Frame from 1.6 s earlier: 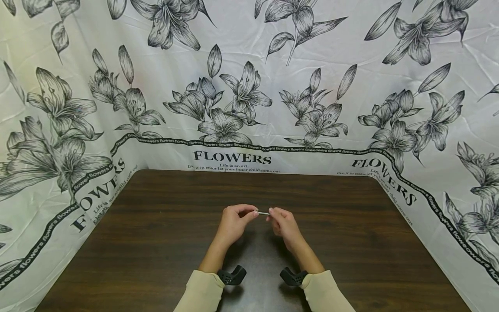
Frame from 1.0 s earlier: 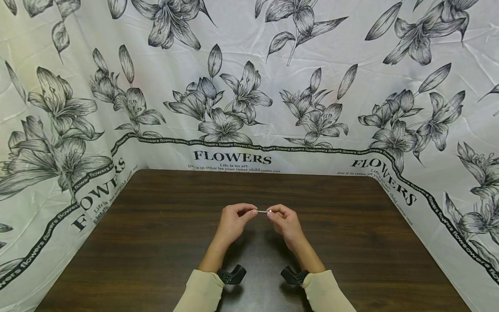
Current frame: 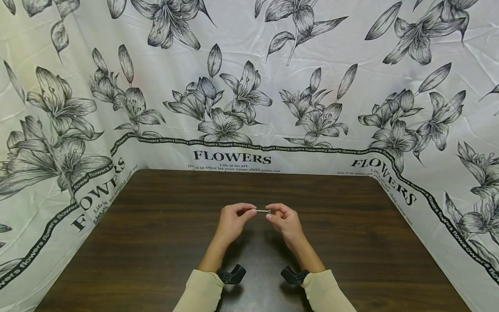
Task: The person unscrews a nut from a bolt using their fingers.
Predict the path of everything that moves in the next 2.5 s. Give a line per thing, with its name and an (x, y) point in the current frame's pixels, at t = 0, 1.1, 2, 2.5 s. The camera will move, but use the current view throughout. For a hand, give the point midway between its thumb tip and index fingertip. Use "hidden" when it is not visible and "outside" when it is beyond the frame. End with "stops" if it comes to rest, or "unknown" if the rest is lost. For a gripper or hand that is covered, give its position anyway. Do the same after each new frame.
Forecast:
silver metal bolt: (262, 211) (260, 212) (257, 224) (257, 226)
small metal nut: (270, 211) (268, 212) (268, 224) (266, 225)
left hand: (250, 211) (249, 214) (247, 223) (247, 225)
right hand: (261, 213) (261, 214) (261, 226) (259, 226)

